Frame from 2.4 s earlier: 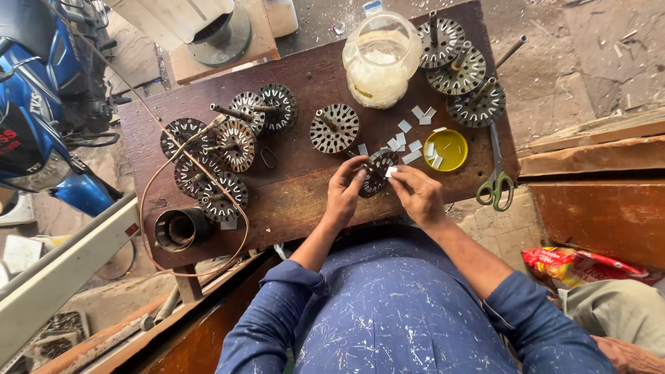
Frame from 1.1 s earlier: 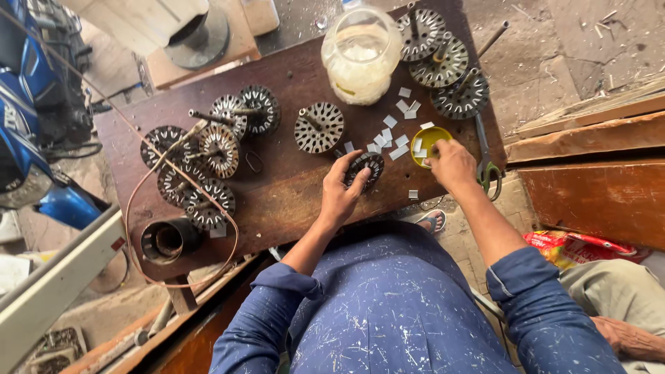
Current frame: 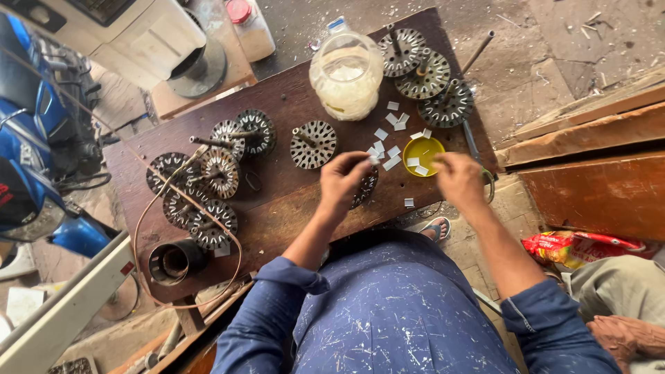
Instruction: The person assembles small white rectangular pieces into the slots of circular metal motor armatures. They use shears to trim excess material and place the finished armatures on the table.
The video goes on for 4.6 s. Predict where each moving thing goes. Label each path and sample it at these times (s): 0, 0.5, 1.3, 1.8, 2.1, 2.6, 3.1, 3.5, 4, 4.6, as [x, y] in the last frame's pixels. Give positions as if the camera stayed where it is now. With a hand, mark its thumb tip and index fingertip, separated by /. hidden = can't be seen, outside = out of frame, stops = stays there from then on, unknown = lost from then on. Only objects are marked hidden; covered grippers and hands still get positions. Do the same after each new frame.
slotted metal armature with shaft: [363, 187] [363, 187] [363, 187] [363, 187] [363, 187] [353, 187] [353, 185] [352, 185] [355, 186] [368, 203]
green-handled shears: [478, 161] [445, 200] [376, 198] [369, 162] stops
small white rectangular piece: [373, 159] [368, 161] [366, 171] [371, 178] [367, 173] [350, 181] hidden hidden hidden hidden
left hand: [370, 164]/[370, 155] [361, 167]/[361, 158] [358, 178]/[360, 171] [364, 182]/[365, 176] [364, 177]/[366, 171] [343, 183]/[349, 175] [344, 182]/[351, 174] [344, 182]/[351, 175] [342, 182]/[348, 175] [363, 209]/[363, 196]
right hand: [432, 170]/[435, 160] [430, 208]/[444, 173] [372, 234]/[378, 180] [379, 186]/[374, 174] [376, 176]/[372, 171] [357, 192]/[359, 189] [358, 185]/[361, 185] [356, 189]/[357, 182] [356, 182]/[360, 160] [375, 197]/[373, 180]

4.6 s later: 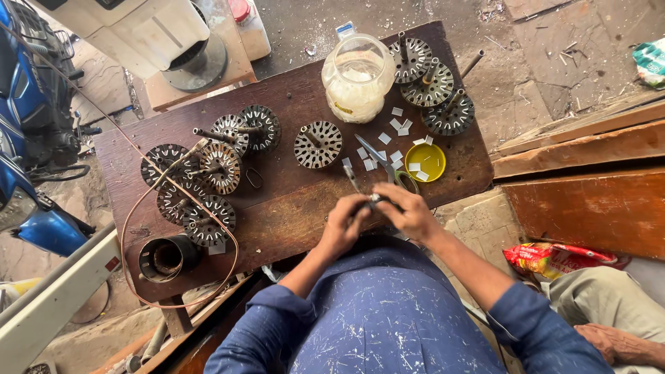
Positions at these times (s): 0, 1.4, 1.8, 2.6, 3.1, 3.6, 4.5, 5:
slotted metal armature with shaft: [371, 206] [464, 137] stops
green-handled shears: [391, 169] [391, 169] [391, 169] [391, 169] [391, 169] [394, 169] [306, 229] [275, 212]
left hand: [366, 211]/[367, 198] [320, 225]/[308, 208] [316, 216]/[308, 198] [317, 216]/[314, 201] [318, 216]/[314, 201] [327, 231]/[320, 218] [325, 237]/[308, 235] [286, 221]/[260, 218]
right hand: [379, 199]/[377, 183] [420, 171]/[421, 157] [373, 150]/[399, 130] [366, 115]/[389, 98] [379, 149]/[379, 135] [384, 169]/[394, 161] [396, 232]/[405, 196] [335, 204]/[334, 166]

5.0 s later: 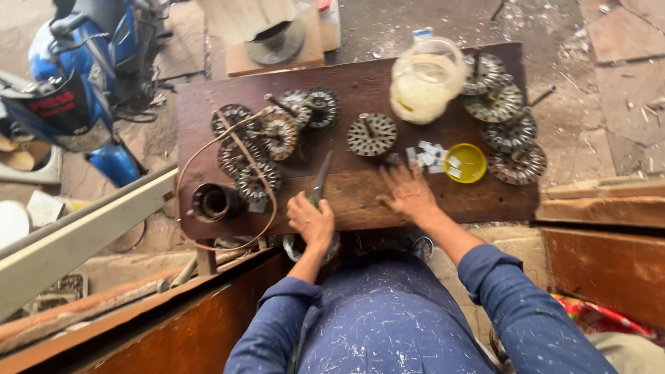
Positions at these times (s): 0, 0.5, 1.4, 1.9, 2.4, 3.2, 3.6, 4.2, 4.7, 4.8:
slotted metal armature with yellowish rim: [371, 135] [371, 135] [388, 186] [372, 197] [378, 195] [384, 190] [388, 182] [385, 189] stops
translucent plastic jar: [426, 81] [426, 81] [426, 81] [420, 74] [400, 98] stops
small white rectangular piece: hidden hidden hidden hidden hidden [432, 155] [401, 190] hidden hidden hidden
left hand: [325, 201]/[302, 192] [332, 180]/[313, 162] [374, 148]/[386, 167] [352, 170]/[352, 174] [374, 193]/[369, 186] [372, 184]/[373, 175] [396, 193]/[393, 187] [381, 190]/[375, 171] stops
right hand: [375, 196]/[382, 160] [425, 185]/[426, 166] [466, 190]/[466, 188] [414, 85]/[421, 66] [428, 100]/[429, 84] [428, 157]/[431, 148] [409, 188]/[405, 185] [422, 159]/[419, 149] stops

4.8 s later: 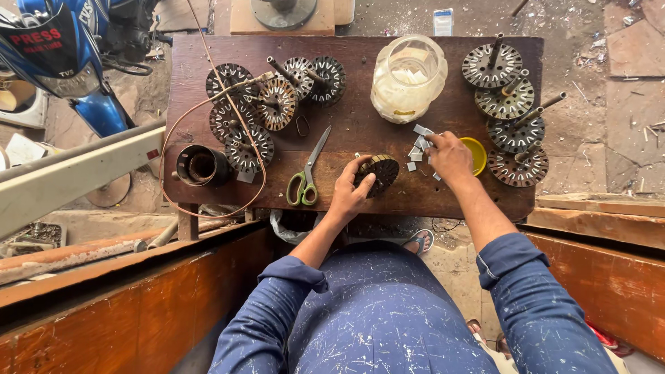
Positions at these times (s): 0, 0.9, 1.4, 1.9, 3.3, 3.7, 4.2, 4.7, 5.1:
slotted metal armature with yellowish rim: [378, 176] [376, 177] [374, 176] [375, 174] [373, 167] [373, 167] [374, 168] [392, 185] [388, 175]
small white rectangular piece: hidden [391, 176] [403, 176] [387, 175] hidden [380, 163] hidden hidden hidden
left hand: [372, 176]/[369, 157] [365, 166]/[367, 154] [368, 174]/[359, 163] [369, 171]/[367, 159] [370, 161]/[378, 151] [369, 163]/[378, 152] [369, 162]/[376, 152] [388, 196]/[389, 173] [383, 185]/[387, 171]
right hand: [423, 145]/[424, 133] [391, 178]/[393, 172] [402, 182]/[407, 179] [388, 180]/[391, 177] [379, 168]/[384, 161] [381, 165]/[384, 157] [382, 165]/[385, 159] [401, 194]/[404, 186] [397, 186]/[400, 179]

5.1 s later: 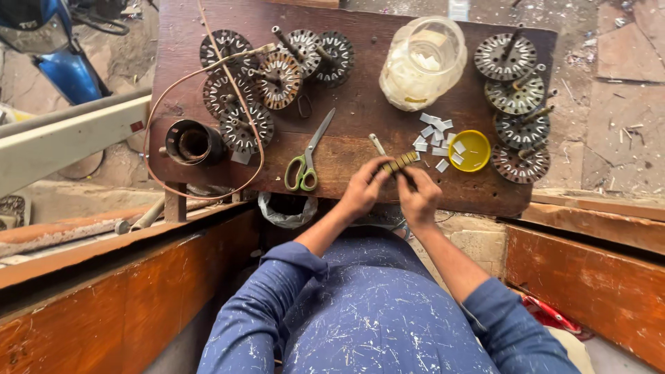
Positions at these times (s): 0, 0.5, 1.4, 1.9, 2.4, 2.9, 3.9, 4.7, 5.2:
slotted metal armature with yellowish rim: [397, 165] [384, 152] [359, 163] [359, 163] [359, 163] [359, 163] [359, 163] [374, 161] [361, 157]
green-handled shears: [308, 156] [308, 156] [304, 162] [329, 179] [349, 198] [367, 202] [387, 157] stops
small white rectangular piece: hidden hidden hidden hidden hidden hidden [429, 208] [386, 171] hidden
left hand: [386, 174]/[391, 160] [383, 136]/[392, 133] [289, 167]/[291, 159] [314, 171]/[315, 162] [337, 165]/[342, 158] [354, 178]/[358, 171] [329, 149]/[315, 134] [362, 149]/[357, 139] [352, 149]/[360, 144]
right hand: [400, 176]/[404, 169] [394, 138]/[403, 133] [296, 175]/[310, 171] [319, 189]/[318, 181] [327, 231]/[349, 188] [345, 229]/[370, 189] [432, 215]/[434, 207] [386, 176]/[389, 171] [360, 161]/[363, 159]

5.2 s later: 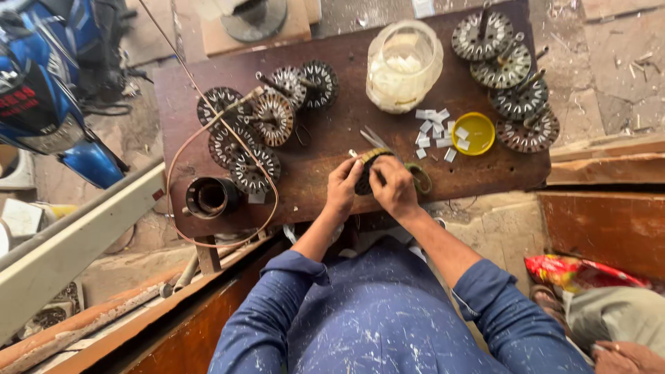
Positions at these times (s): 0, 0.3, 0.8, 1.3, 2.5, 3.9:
left hand: [361, 161]/[367, 155] [362, 162]/[369, 156] [374, 169]/[367, 159] [371, 170]/[364, 160] [369, 161]/[366, 149] [357, 166]/[365, 159]
right hand: [372, 171]/[374, 169] [372, 173]/[375, 165] [392, 160]/[408, 143] [424, 139]/[416, 131] [402, 181]/[405, 171] [372, 174]/[376, 173]

